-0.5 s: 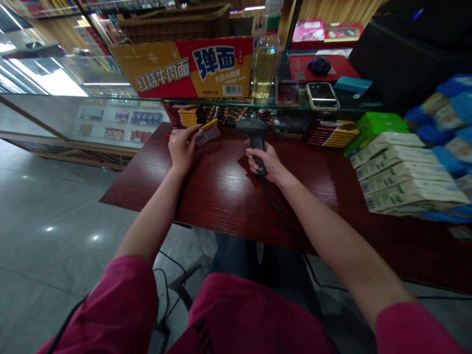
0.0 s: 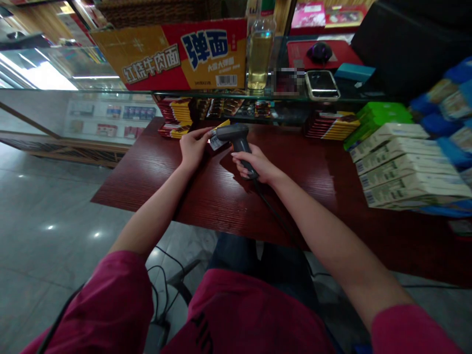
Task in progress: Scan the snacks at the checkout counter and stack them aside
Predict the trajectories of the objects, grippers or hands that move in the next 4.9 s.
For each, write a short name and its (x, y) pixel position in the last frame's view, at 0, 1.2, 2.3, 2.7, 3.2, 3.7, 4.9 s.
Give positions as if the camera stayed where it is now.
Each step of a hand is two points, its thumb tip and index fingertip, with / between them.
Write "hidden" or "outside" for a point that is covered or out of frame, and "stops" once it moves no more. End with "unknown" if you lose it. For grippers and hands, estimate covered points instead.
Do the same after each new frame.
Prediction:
black handheld barcode scanner: (240, 145) (367, 180) (269, 146) (238, 140) (238, 148) (262, 146) (371, 169)
red and yellow snack packet: (219, 135) (352, 103) (335, 113) (335, 113) (335, 113) (335, 113) hidden
red and yellow snack packet: hidden hidden (176, 125) (191, 127) (213, 134) (217, 129) (353, 108)
left hand: (212, 132)/(213, 128) (331, 109)/(349, 102) (180, 130)/(180, 110) (184, 132)/(188, 126) (204, 130)/(206, 132) (205, 130)/(206, 128) (327, 125)/(346, 112)
right hand: (231, 155)/(232, 149) (355, 184)/(347, 178) (258, 152)/(257, 149) (228, 148)/(231, 145) (228, 155)/(229, 153) (252, 154)/(252, 151) (358, 172)/(348, 168)

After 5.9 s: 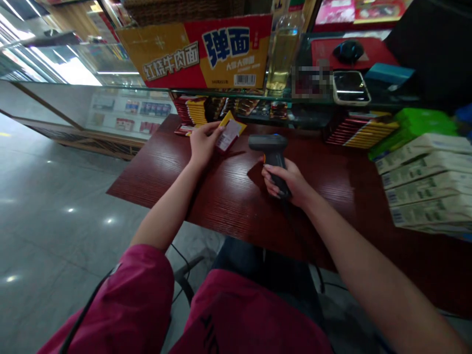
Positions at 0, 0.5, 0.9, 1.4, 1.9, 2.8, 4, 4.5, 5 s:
black handheld barcode scanner: (274, 157) (264, 164) (285, 157) (400, 188) (403, 188) (270, 151) (269, 158) (329, 168) (421, 215)
red and yellow snack packet: (229, 132) (235, 142) (239, 139) (405, 111) (391, 112) (373, 115) stops
red and yellow snack packet: (184, 132) (184, 132) (184, 132) (184, 132) (184, 132) (193, 132) hidden (278, 139) (354, 156)
left hand: (222, 127)/(224, 124) (230, 131)/(231, 131) (233, 130)/(232, 128) (358, 119)/(367, 112) (369, 122)/(381, 118) (188, 138)/(193, 127) unknown
right hand: (263, 166)/(262, 161) (250, 172)/(255, 168) (272, 166)/(273, 159) (384, 187)/(374, 181) (388, 189)/(376, 182) (263, 157)/(264, 154) (258, 165)/(259, 162) (312, 172)/(314, 168) (400, 216)/(391, 207)

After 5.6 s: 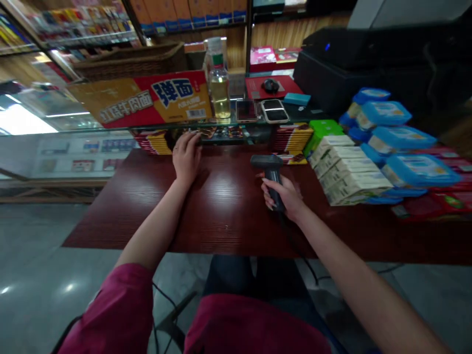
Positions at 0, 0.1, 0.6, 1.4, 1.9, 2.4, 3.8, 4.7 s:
black handheld barcode scanner: (271, 174) (250, 169) (222, 168) (222, 171) (291, 180) (330, 193) (216, 163) (241, 169)
red and yellow snack packet: (150, 134) (150, 134) (155, 137) (203, 158) (251, 147) (297, 158) (283, 156) (283, 156)
red and yellow snack packet: hidden hidden hidden hidden hidden hidden (188, 140) (211, 153)
left hand: (197, 147)/(198, 135) (165, 145)/(159, 129) (150, 143)/(154, 139) (195, 153)/(197, 150) (243, 152)/(247, 148) (287, 163)/(295, 159) (172, 145)/(174, 142) (202, 156)/(204, 153)
right hand: (260, 180)/(261, 177) (241, 174)/(243, 172) (212, 173)/(217, 172) (212, 177)/(215, 175) (277, 185)/(279, 181) (317, 194)/(314, 189) (213, 162)/(211, 166) (239, 170)/(239, 174)

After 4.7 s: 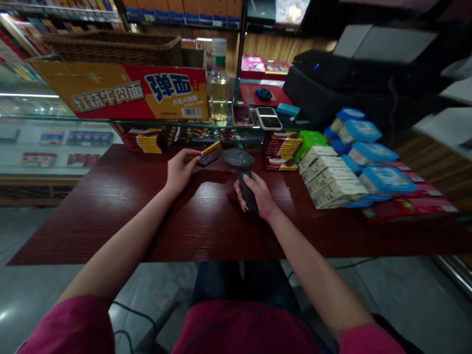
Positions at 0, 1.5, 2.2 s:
black handheld barcode scanner: (244, 173) (308, 192) (213, 165)
red and yellow snack packet: (209, 154) (283, 160) (283, 160)
left hand: (200, 157)/(202, 154) (259, 167)/(268, 155) (142, 148)/(145, 140)
right hand: (243, 174)/(241, 178) (310, 193)/(297, 193) (215, 166)/(208, 168)

